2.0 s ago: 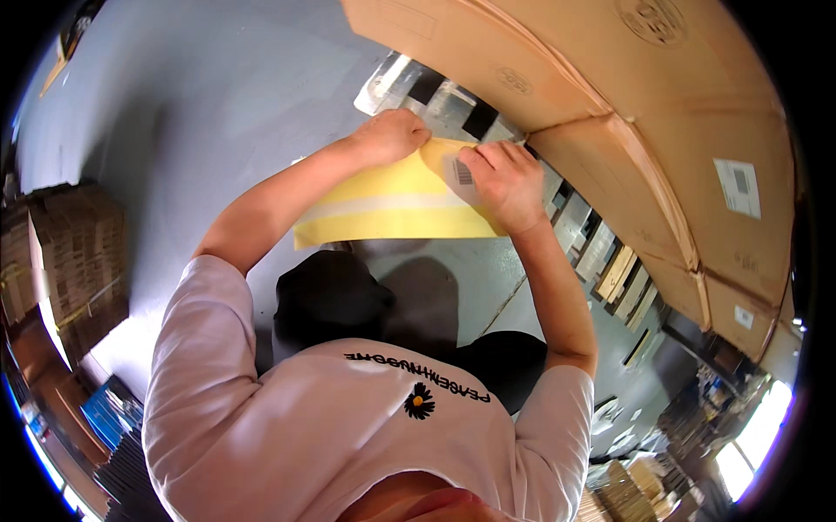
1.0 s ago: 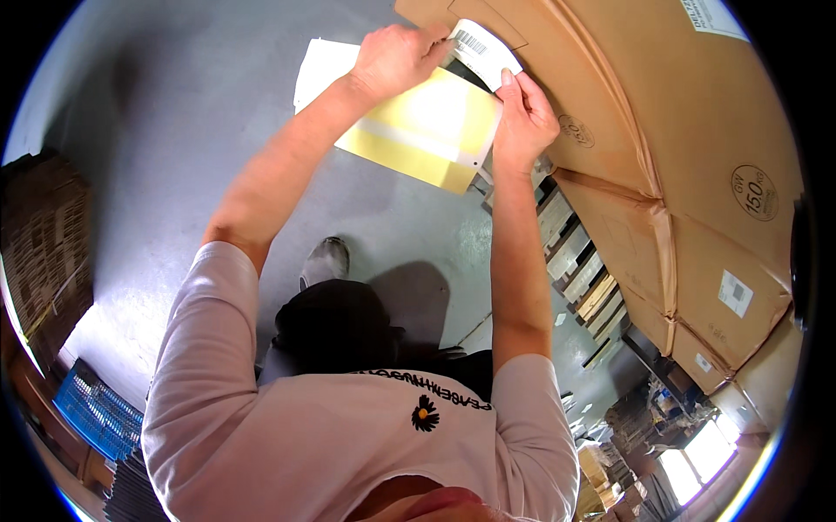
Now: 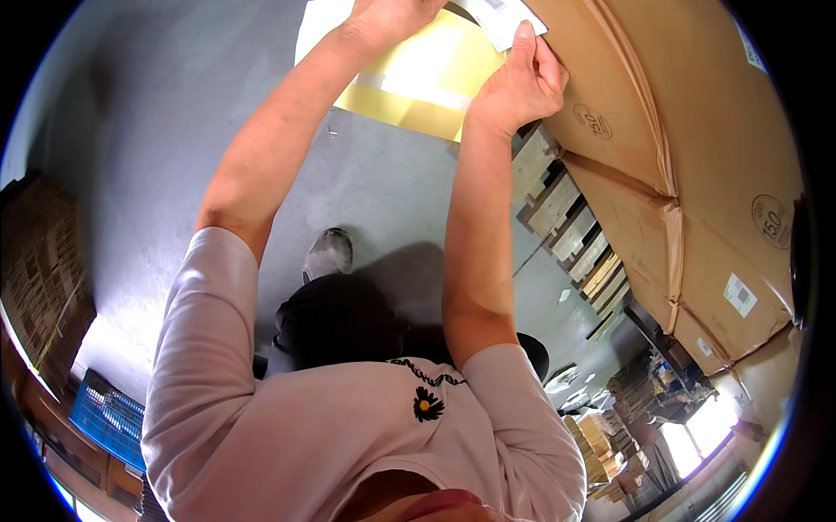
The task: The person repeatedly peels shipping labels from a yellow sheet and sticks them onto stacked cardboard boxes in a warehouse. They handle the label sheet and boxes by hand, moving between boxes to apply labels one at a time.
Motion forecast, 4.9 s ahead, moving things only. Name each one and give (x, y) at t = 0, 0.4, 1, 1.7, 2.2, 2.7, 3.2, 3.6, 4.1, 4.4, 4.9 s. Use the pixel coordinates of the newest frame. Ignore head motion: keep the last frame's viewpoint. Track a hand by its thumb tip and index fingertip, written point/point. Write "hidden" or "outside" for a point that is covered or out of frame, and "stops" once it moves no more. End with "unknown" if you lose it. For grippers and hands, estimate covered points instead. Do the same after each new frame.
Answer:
used yellow backing sheet: (402, 76) (373, 83) (324, 247) (628, 278) (734, 399) (659, 442) (688, 443) (721, 426) (738, 395) (747, 384) (747, 384)
yellow-backed sheet full of labels: hidden hidden hidden hidden hidden (737, 345) (737, 345) (737, 345) (740, 367) (743, 378) (739, 402)
white barcode label: (506, 16) (506, 13) (510, 8) (524, 16) (534, 22) stops
left hand: outside (419, 3)/(400, 2) (440, 262)/(443, 241) (613, 275)/(615, 259) (758, 372)/(765, 378) (698, 419)/(693, 416) (687, 445)/(685, 439) (718, 427)/(723, 419) (751, 375)/(753, 366) (732, 370)/(727, 361) (750, 415)/(751, 404)
right hand: (523, 31)/(525, 34) (522, 45)/(529, 52) (433, 4)/outside (560, 350)/(561, 341) (543, 332)/(534, 322) (644, 460)/(641, 428) (684, 440)/(682, 434) (714, 369)/(713, 369) (728, 383)/(723, 383) (740, 393)/(734, 393) (729, 415)/(726, 412)

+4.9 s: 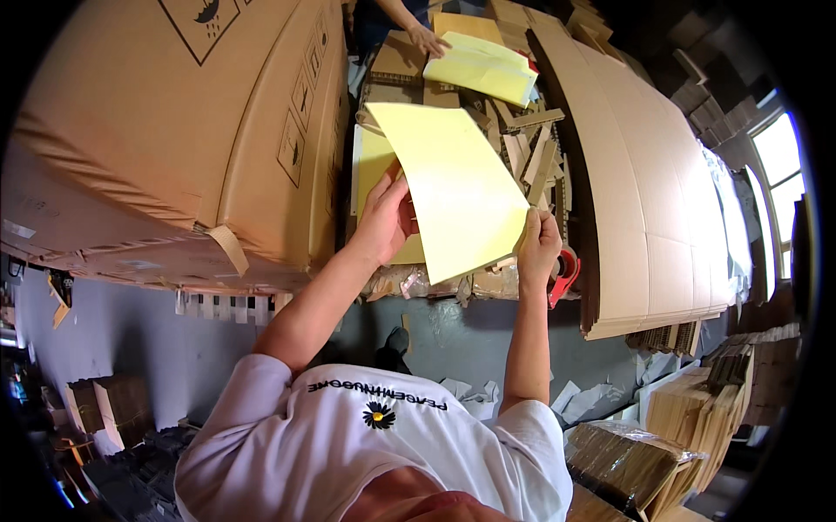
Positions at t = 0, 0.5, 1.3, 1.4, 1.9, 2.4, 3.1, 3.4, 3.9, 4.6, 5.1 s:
yellow-backed sheet full of labels: (457, 189) (459, 317) (275, 349) (264, 348) (240, 387) (248, 411) (203, 390) (147, 370) (153, 364) (203, 346) (245, 315)
white barcode label: hidden hidden (180, 352) (186, 353) (205, 430) (210, 447) (174, 397) (124, 369) (132, 360) (186, 336) (202, 338)
thin white paper strip: hidden hidden hidden hidden hidden hidden hidden hidden hidden (200, 332) (216, 319)
left hand: (406, 169)/(423, 161) (335, 286)/(390, 236) (191, 326)/(211, 300) (185, 334)/(203, 319) (203, 385)/(216, 387) (209, 401)/(220, 399) (181, 366)/(183, 365) (141, 355)/(144, 354) (148, 349)/(152, 345) (195, 324)/(197, 323) (208, 304)/(212, 303)
right hand: (535, 211)/(529, 217) (557, 308)/(553, 302) (314, 435)/(322, 364) (323, 371)/(323, 339) (223, 390)/(217, 380) (224, 405)/(211, 401) (196, 376)/(188, 375) (144, 365)/(135, 350) (152, 350)/(142, 344) (201, 328)/(194, 324) (219, 332)/(214, 331)

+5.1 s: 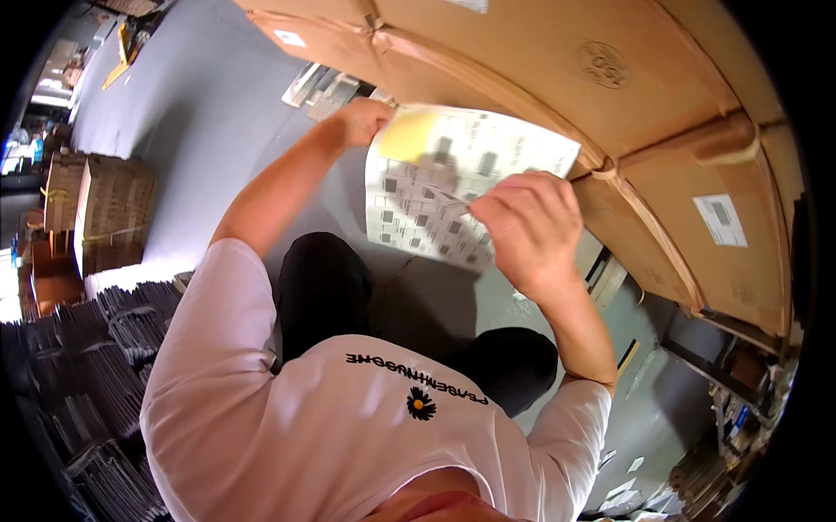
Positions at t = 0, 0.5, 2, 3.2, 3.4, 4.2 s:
yellow-backed sheet full of labels: (451, 183) (398, 217) (417, 198) (390, 190) (417, 184) (510, 216)
white barcode label: (447, 197) (436, 109) (445, 102) stops
thin white paper strip: (450, 158) (416, 151) hidden hidden hidden hidden
left hand: (396, 112)/(402, 117) (411, 146)/(405, 139) (435, 103)/(433, 118) (386, 108)/(386, 129) (416, 113)/(417, 127) (545, 178)/(531, 179)
right hand: (495, 212)/(491, 200) (467, 121)/(468, 116) (470, 116)/(474, 111) (415, 164)/(419, 149) (452, 177)/(456, 160) (538, 232)/(539, 221)

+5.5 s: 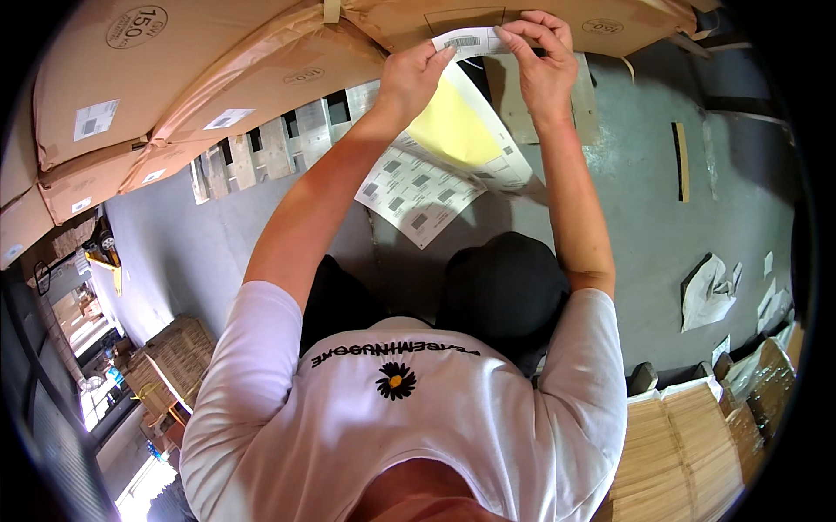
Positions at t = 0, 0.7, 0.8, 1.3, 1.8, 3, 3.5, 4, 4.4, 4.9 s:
yellow-backed sheet full of labels: (444, 150) (438, 142) (439, 144) (404, 156) (334, 236) hidden hidden hidden hidden hidden
white barcode label: (470, 42) (469, 26) (470, 25) (472, 16) (472, 16) (472, 16) (472, 16) (472, 16) (472, 16) hidden
left hand: (450, 52)/(436, 64) (452, 24)/(438, 48) (451, 24)/(437, 48) (427, 73)/(407, 91) (362, 149)/(353, 155) unknown
right hand: (500, 32)/(507, 26) (505, 21)/(507, 18) (503, 19)/(507, 17) (537, 27)/(549, 16) (519, 42)/(503, 38) unknown

